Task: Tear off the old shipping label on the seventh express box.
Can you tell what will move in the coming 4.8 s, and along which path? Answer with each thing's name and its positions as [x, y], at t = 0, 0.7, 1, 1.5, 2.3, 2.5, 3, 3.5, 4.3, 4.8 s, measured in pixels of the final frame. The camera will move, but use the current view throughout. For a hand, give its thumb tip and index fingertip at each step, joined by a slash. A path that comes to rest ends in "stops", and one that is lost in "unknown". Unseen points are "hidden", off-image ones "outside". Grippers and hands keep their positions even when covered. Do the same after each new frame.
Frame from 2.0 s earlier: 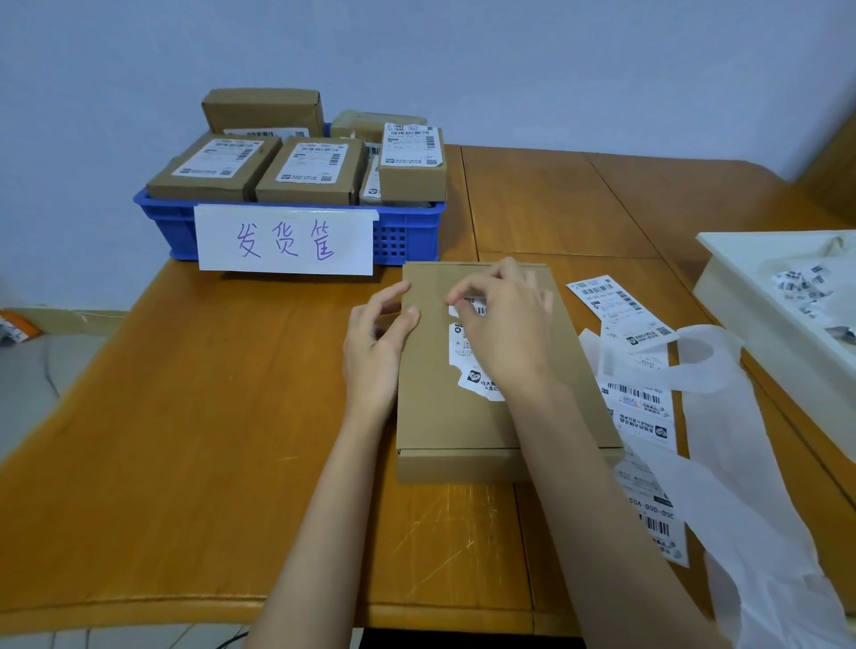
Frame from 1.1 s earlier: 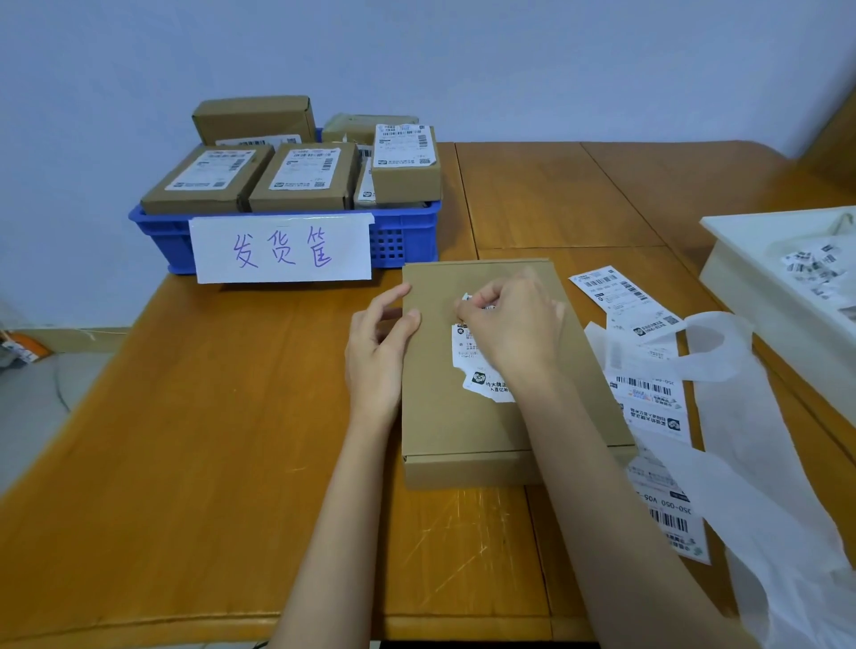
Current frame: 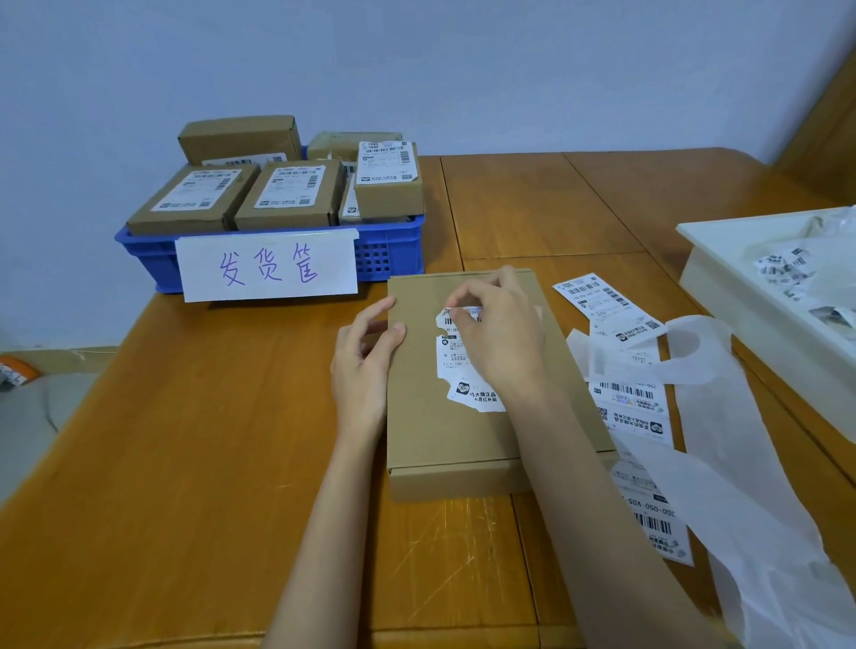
torn white shipping label: [463, 361] [465, 360] [463, 360] [468, 360] [467, 361] [467, 360] [474, 359] stops
right hand: [452, 306]/[444, 307] [467, 305]/[459, 303] [464, 304]/[460, 303] [471, 302]/[463, 304] [480, 300]/[472, 303] [483, 303]/[475, 304] [494, 306]/[482, 309] [527, 308]/[502, 300] [513, 304]/[491, 304] [517, 304]/[497, 303]

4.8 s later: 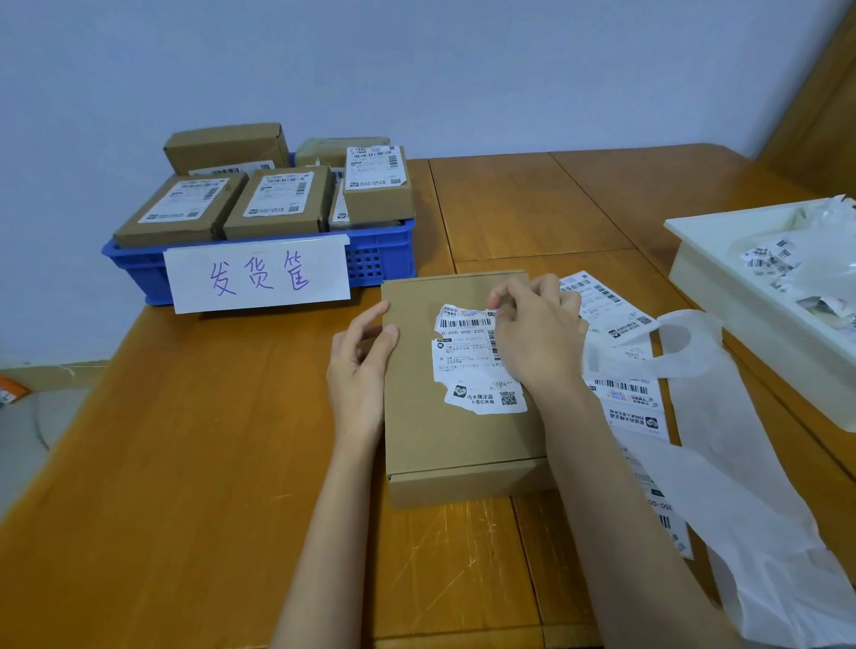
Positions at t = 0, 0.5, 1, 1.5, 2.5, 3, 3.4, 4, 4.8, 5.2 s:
right hand: [510, 305]/[490, 304] [508, 307]/[488, 305] [518, 307]/[497, 303] [514, 305]/[500, 306] [501, 313]/[494, 311] [494, 311]/[490, 278] [499, 300]/[488, 303] [494, 302]/[484, 307] [508, 310]/[490, 295] [493, 308]/[490, 310]

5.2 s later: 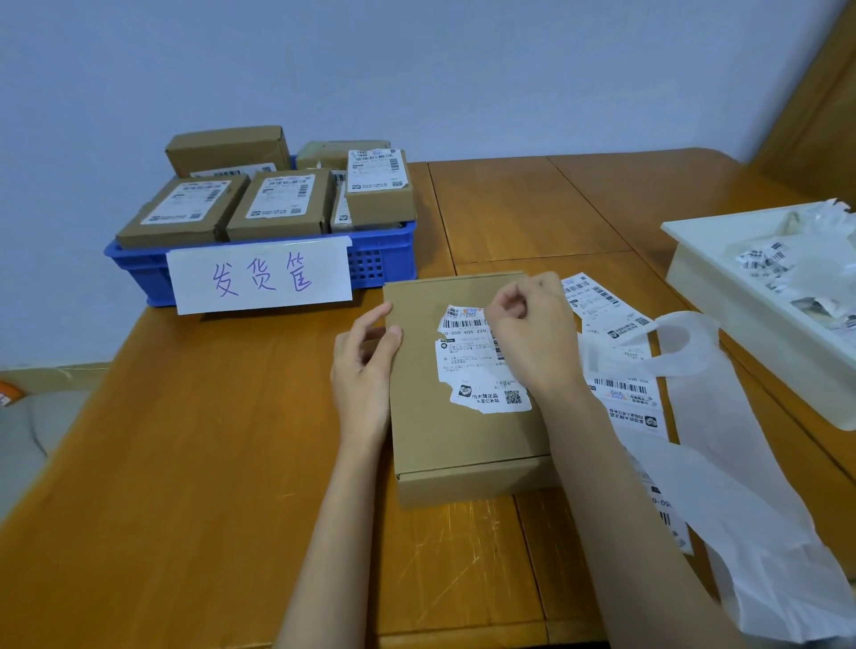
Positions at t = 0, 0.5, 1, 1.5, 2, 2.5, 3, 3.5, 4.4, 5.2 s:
right hand: [494, 308]/[491, 311] [475, 311]/[467, 314] [475, 314]/[468, 266] [505, 298]/[473, 277] [476, 326]/[464, 335] [440, 371]/[449, 369] [459, 364]/[468, 375] [449, 367]/[457, 376] [434, 363]/[450, 368] [456, 364]/[450, 383]

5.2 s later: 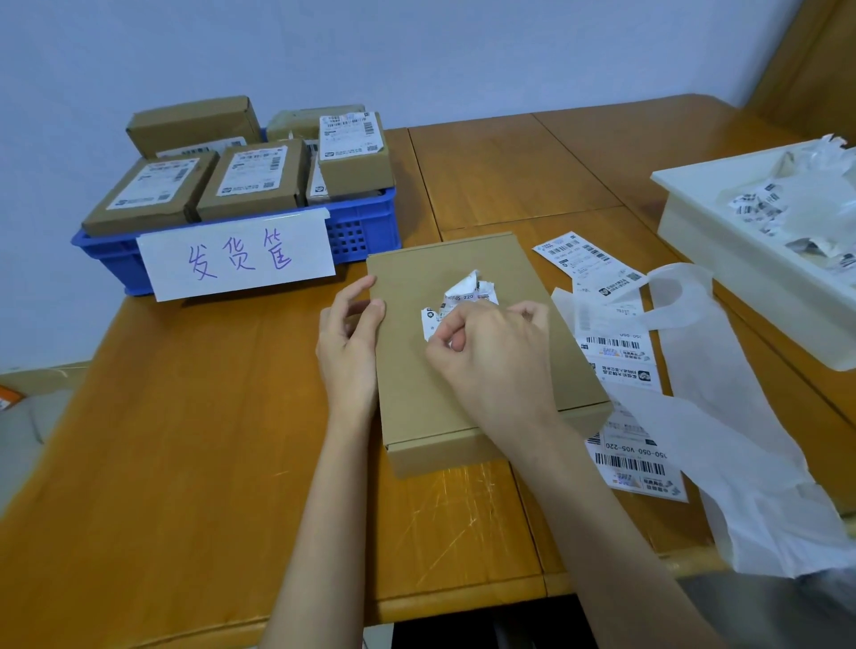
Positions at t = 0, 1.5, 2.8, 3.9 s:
right hand: [443, 331]/[438, 350] [446, 311]/[454, 336] [448, 363]/[452, 355] [458, 346]/[463, 357]

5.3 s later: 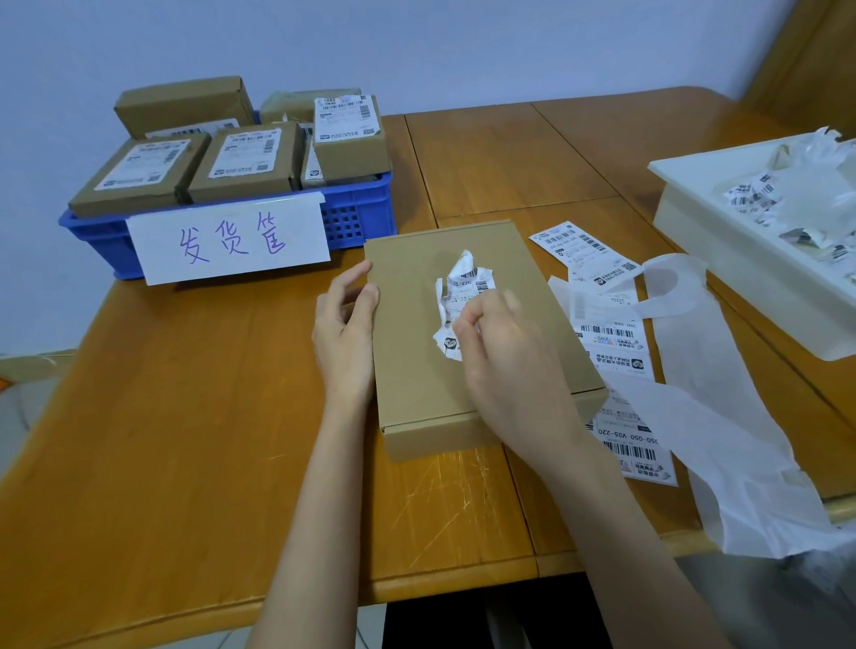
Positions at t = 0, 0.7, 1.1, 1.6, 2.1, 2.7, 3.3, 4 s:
right hand: [458, 315]/[458, 331] [470, 315]/[463, 335] [460, 328]/[469, 342] [437, 325]/[448, 327] [441, 327]/[449, 330] [447, 327]/[452, 334] [453, 322]/[454, 330] [439, 328]/[449, 329]

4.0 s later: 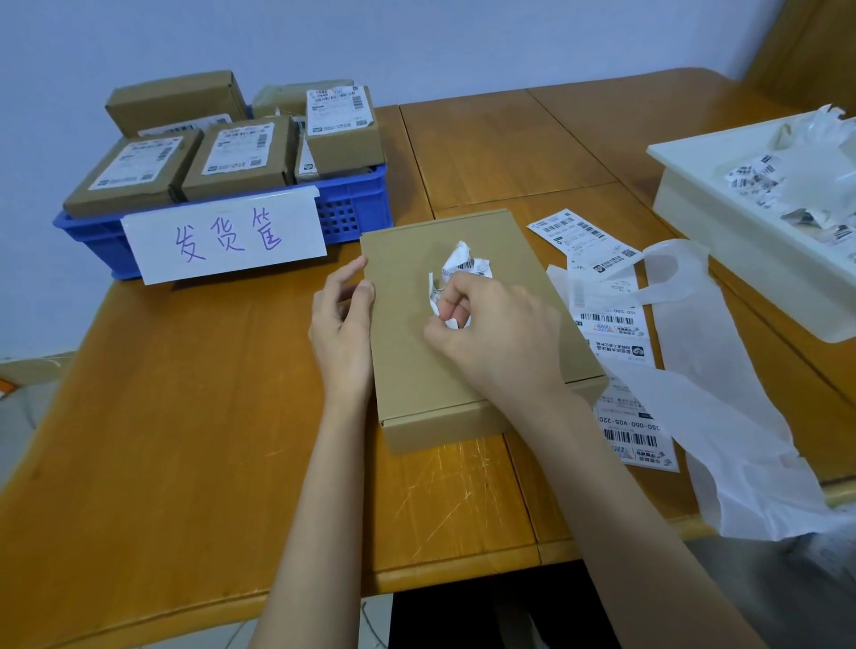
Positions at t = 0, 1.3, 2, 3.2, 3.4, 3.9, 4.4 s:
right hand: [436, 319]/[446, 321] [435, 320]/[451, 321] [422, 331]/[447, 323] [454, 295]/[450, 309] [437, 321]/[438, 328] [446, 306]/[444, 312] [427, 309]/[453, 307]

